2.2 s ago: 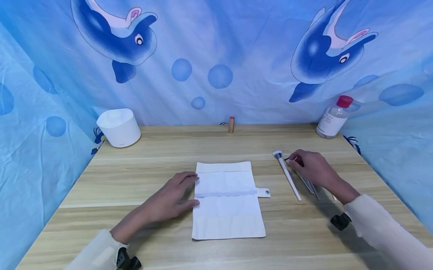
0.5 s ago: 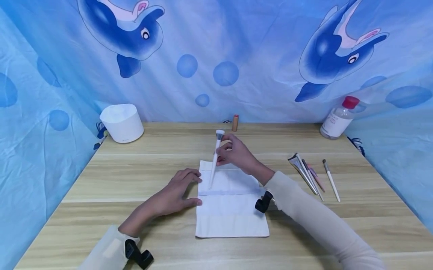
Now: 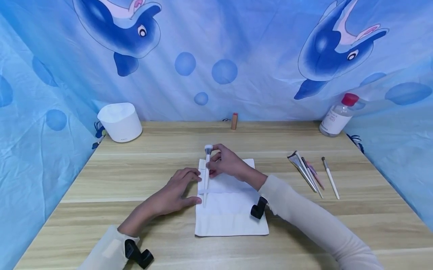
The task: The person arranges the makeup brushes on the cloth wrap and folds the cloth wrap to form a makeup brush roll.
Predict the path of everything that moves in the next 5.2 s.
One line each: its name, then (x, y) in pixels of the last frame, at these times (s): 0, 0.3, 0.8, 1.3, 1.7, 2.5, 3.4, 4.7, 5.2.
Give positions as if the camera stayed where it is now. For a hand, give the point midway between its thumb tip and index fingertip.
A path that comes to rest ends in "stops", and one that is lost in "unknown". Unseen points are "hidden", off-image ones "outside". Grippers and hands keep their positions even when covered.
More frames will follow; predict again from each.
large white brush with fluffy head: (206, 176) (206, 185) (205, 194) stops
silver wide flat brush: (302, 170) (302, 170) (302, 170) (302, 170) (307, 174) (270, 166) (224, 165) (219, 192) (220, 198)
right hand: (204, 157) (202, 164) (206, 169) (288, 156) (294, 166) (262, 146) (224, 151) (217, 178) (223, 174)

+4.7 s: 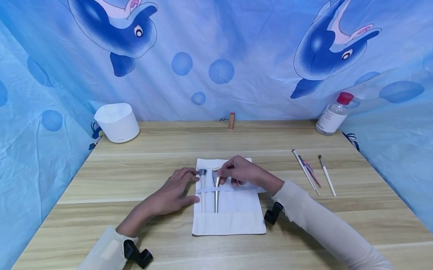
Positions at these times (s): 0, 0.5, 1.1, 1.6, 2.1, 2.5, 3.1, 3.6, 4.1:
thin white brush with small pale tip: (306, 173) (306, 173) (306, 173) (306, 173) (301, 170) (293, 162) (273, 153) (259, 153) (250, 152)
right hand: (215, 177) (220, 173) (294, 153) (298, 163) (294, 161) (287, 153) (267, 140) (256, 141) (249, 141)

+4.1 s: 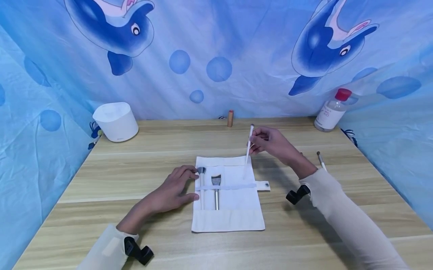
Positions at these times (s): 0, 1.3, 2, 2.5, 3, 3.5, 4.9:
thin white brush with small pale tip: (248, 150) (227, 166) (227, 184) (227, 191) stops
slim cream brush with dark tip: (307, 172) (307, 172) (307, 172) (307, 172) (306, 172) (306, 172) (261, 149)
right hand: (247, 139) (225, 156) (225, 174) (227, 182) (278, 156) (303, 168) (257, 138)

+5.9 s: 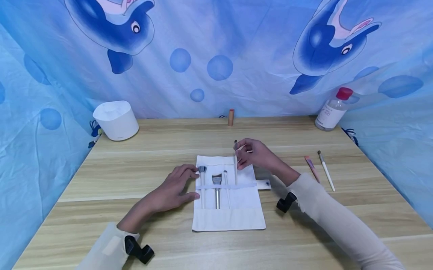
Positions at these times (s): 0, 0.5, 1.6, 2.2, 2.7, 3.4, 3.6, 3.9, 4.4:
slim cream brush with dark tip: (236, 163) (236, 174) (238, 189) stops
small pink brush: (313, 170) (313, 170) (313, 170) (313, 170) (313, 170) (313, 168) (308, 163) (290, 158) (261, 159)
right hand: (232, 152) (231, 160) (233, 181) (249, 164) (291, 151) (310, 167) (303, 161) (285, 153) (257, 149)

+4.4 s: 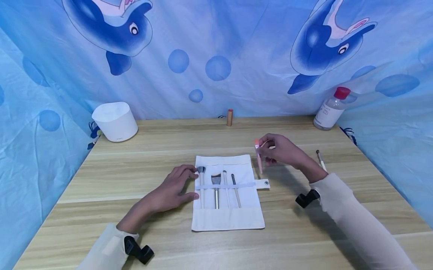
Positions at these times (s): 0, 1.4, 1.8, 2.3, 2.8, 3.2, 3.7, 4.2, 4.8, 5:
small pink brush: (259, 158) (244, 183) (245, 192) stops
white brush with brown tip: (322, 163) (322, 163) (322, 163) (322, 163) (323, 168) (314, 160) (288, 148) (257, 148) (246, 158) (246, 164)
right hand: (255, 149) (241, 175) (243, 184) (276, 159) (320, 166) (311, 154) (283, 140) (255, 140) (247, 153) (247, 158)

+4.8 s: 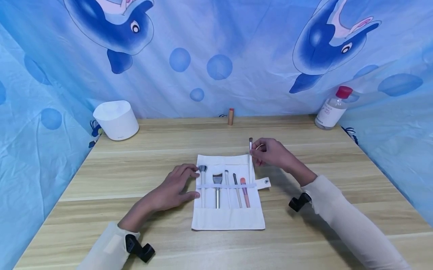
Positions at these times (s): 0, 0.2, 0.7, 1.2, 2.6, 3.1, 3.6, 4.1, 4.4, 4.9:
white cloth brush wrap: (227, 193) (227, 193) (227, 193) (227, 193) (231, 173) stops
large white brush with fluffy head: (203, 189) (203, 189) (203, 189) (203, 189) (223, 190) (229, 192) hidden hidden hidden hidden
silver wide flat brush: (218, 192) (218, 192) (218, 192) (218, 192) (233, 178) stops
thin white brush with small pale tip: (228, 189) (228, 189) (228, 189) (228, 189) (234, 172) stops
slim cream brush with dark tip: (238, 191) (238, 191) (238, 191) (238, 191) (236, 164) (233, 165) stops
small pink brush: (246, 192) (246, 192) (246, 192) (246, 192) (239, 160) (234, 159) stops
white brush with brown tip: (250, 162) (250, 167) (252, 183) (252, 190) (239, 155) (234, 155) stops
left hand: (194, 187) (194, 188) (194, 188) (194, 188) (193, 193) (200, 202) (199, 188) (198, 187) (201, 187) (204, 188)
right hand: (248, 152) (248, 158) (249, 172) (251, 183) (246, 207) (257, 193) (256, 181) (254, 186) stops

